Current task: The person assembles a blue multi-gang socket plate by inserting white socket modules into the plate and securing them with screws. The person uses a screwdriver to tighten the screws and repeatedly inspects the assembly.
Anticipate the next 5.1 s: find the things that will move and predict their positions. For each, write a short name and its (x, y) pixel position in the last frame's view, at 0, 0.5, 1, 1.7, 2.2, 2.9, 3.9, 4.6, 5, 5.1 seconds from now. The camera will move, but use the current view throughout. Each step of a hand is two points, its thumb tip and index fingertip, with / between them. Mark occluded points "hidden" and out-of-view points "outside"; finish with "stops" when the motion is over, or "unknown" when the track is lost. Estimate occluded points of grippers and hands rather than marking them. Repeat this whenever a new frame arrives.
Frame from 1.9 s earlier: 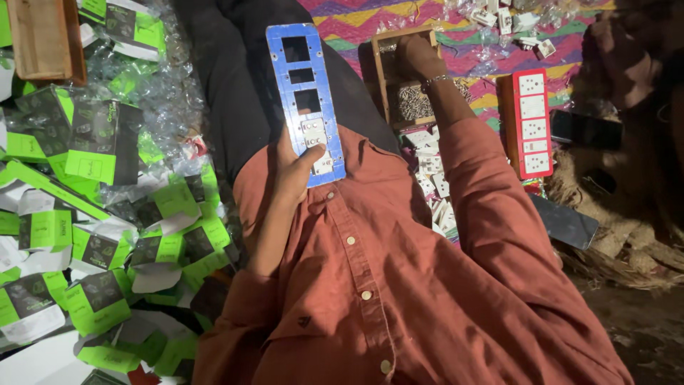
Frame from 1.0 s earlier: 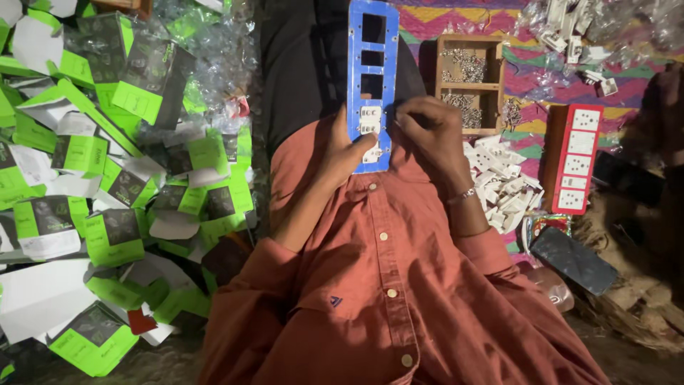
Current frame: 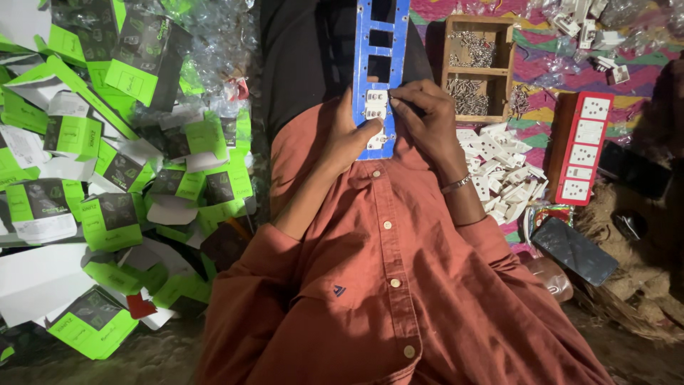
blue multi-gang socket plate: (378, 73) (377, 73) (378, 73) (378, 72) (379, 74) (376, 74) (380, 75) (394, 81) (403, 84) (405, 84)
white switch module: (376, 96) (376, 96) (376, 97) (376, 97) (377, 98) (374, 98) (376, 101) (390, 109) (396, 113) (396, 113)
left hand: (379, 125)/(374, 81) (378, 124)/(374, 81) (378, 125)/(373, 82) (379, 125)/(374, 80) (380, 125)/(374, 80) (377, 124)/(371, 82) (379, 127)/(371, 80) (383, 128)/(386, 98) (385, 132)/(392, 102) (386, 132)/(391, 103)
right hand: (394, 103)/(393, 93) (392, 103)/(394, 94) (391, 102)/(395, 96) (392, 102)/(396, 97) (406, 100)/(402, 93) (397, 120)/(391, 114) (408, 117)/(395, 95) (401, 112)/(405, 111) (409, 113)/(415, 111) (409, 115)/(416, 108)

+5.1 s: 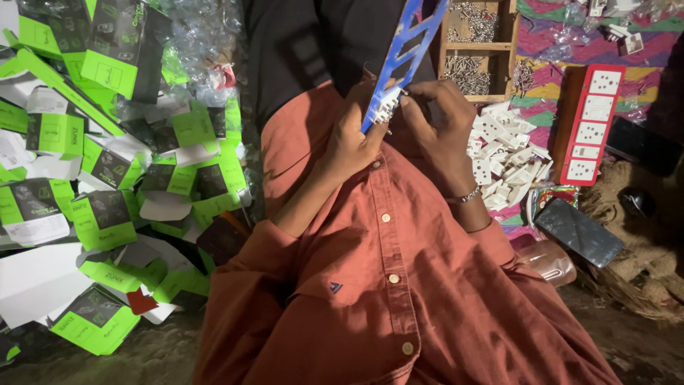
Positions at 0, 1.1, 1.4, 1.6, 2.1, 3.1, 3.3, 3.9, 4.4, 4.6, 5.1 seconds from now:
blue multi-gang socket plate: (401, 64) (422, 70) (426, 71) (423, 71) (423, 71) (411, 68) (411, 69) (410, 69) (409, 70) (412, 68) (416, 66)
white switch module: (392, 96) (402, 104) (405, 105) (402, 105) stops
right hand: (406, 98)/(413, 90) (417, 99)/(414, 111) (415, 106)/(422, 101) (417, 97)/(419, 111) (412, 106)/(419, 101) (409, 102)/(412, 105) (410, 103)/(414, 99) (408, 103)/(413, 100) (409, 103)/(410, 105) (415, 91)/(409, 111) (417, 92)/(411, 111)

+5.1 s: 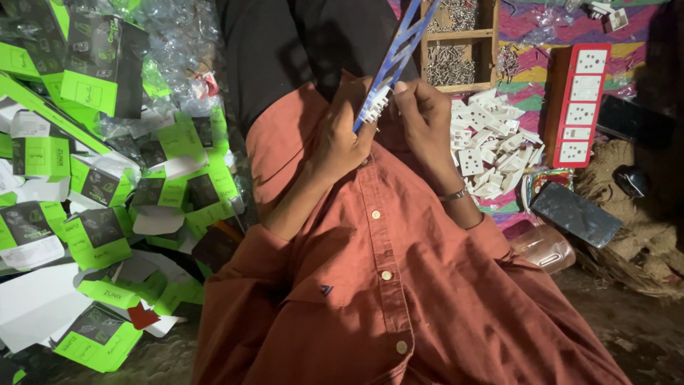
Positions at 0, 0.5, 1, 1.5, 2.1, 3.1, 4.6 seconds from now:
blue multi-gang socket plate: (395, 59) (395, 61) (386, 43) (379, 36) (389, 40) (396, 53) (355, 58)
white switch module: (381, 96) (381, 97) (381, 78) (376, 70) (384, 75) (387, 83) (430, 67)
left hand: (371, 116)/(371, 87) (371, 117)/(372, 88) (378, 107)/(375, 69) (378, 98)/(376, 70) (380, 103)/(380, 75) (372, 112)/(385, 84) (353, 100)/(359, 71)
right hand: (399, 85)/(395, 105) (395, 87)/(396, 110) (402, 73)/(392, 59) (396, 65)/(387, 61) (403, 75)/(392, 70) (404, 93)/(407, 95) (436, 127)/(434, 117)

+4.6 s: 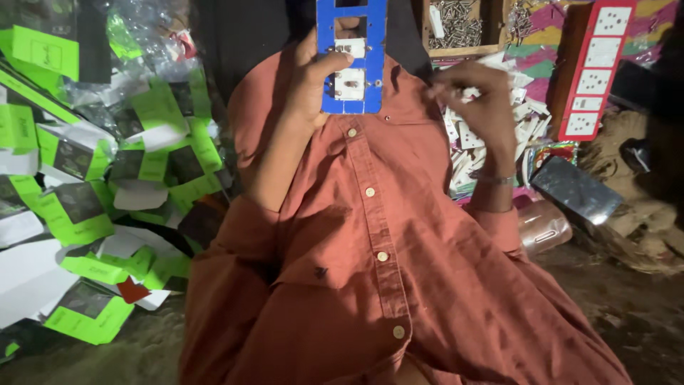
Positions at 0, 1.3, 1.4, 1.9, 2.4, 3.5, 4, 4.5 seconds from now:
blue multi-gang socket plate: (351, 9) outside outside outside outside (392, 0) (496, 74) (447, 75)
white switch module: (436, 21) hidden hidden (439, 16) (433, 1) (387, 41) (429, 84) (411, 83)
left hand: (348, 59)/(355, 25) (349, 58)/(354, 23) (349, 59)/(354, 24) (345, 46)/(360, 23) (345, 40)/(355, 26) (388, 65)/(381, 31) (426, 91)/(454, 65) (399, 94)/(408, 30)
right hand: (439, 92)/(437, 81) (431, 26)/(444, 12) (429, 22)/(440, 9) (434, 34)/(444, 10) (428, 15)/outside (425, 25)/(410, 9) (470, 15)/(432, 53) (474, 37)/(465, 18)

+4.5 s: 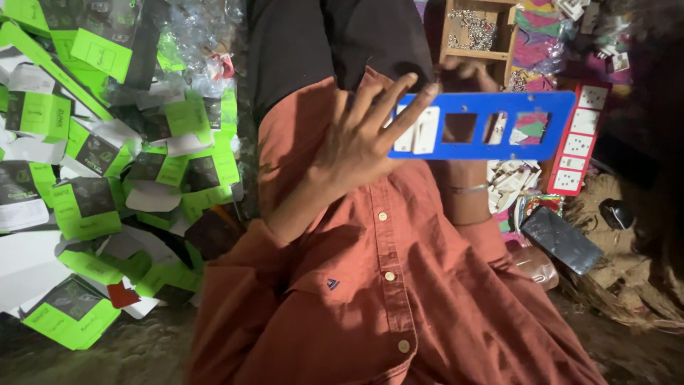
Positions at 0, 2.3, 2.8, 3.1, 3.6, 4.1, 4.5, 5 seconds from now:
blue multi-gang socket plate: (457, 127) (397, 69) (398, 66) (397, 62) (400, 70) (399, 70) (395, 71) (387, 72)
white switch module: (426, 129) (375, 78) (378, 80) (379, 78) (383, 84) (382, 83) (380, 86) (373, 87)
left hand: (412, 138)/(430, 87) (372, 100)/(358, 63) (377, 100)/(360, 63) (379, 101)/(362, 63) (384, 100)/(364, 64) (379, 101)/(364, 64) (378, 101)/(362, 67) (372, 97)/(360, 69)

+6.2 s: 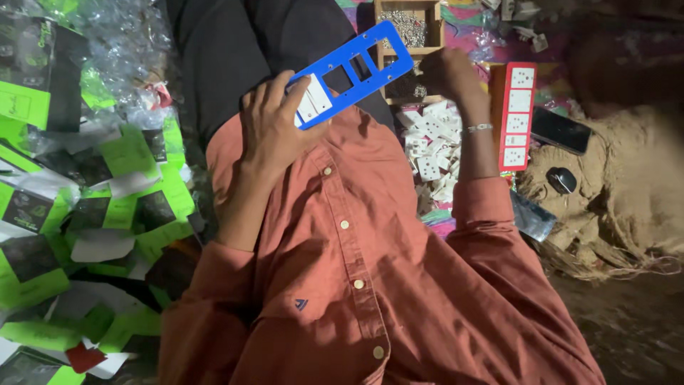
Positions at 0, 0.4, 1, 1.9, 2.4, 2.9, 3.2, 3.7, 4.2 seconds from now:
blue multi-gang socket plate: (336, 82) (313, 40) (294, 33) (301, 30) (306, 32) (306, 33) (309, 34) (309, 34) (299, 31)
white switch module: (317, 94) (311, 63) (298, 64) (305, 61) (308, 62) (307, 64) (310, 64) (310, 64) (301, 63)
left hand: (323, 117)/(307, 77) (305, 85)/(307, 55) (269, 70)/(313, 64) (276, 66)/(316, 59) (278, 66)/(317, 64) (277, 65)/(316, 64) (280, 66)/(319, 66) (279, 66)/(317, 65) (267, 62)/(318, 62)
right hand: (418, 73)/(417, 68) (392, 74)/(389, 62) unknown

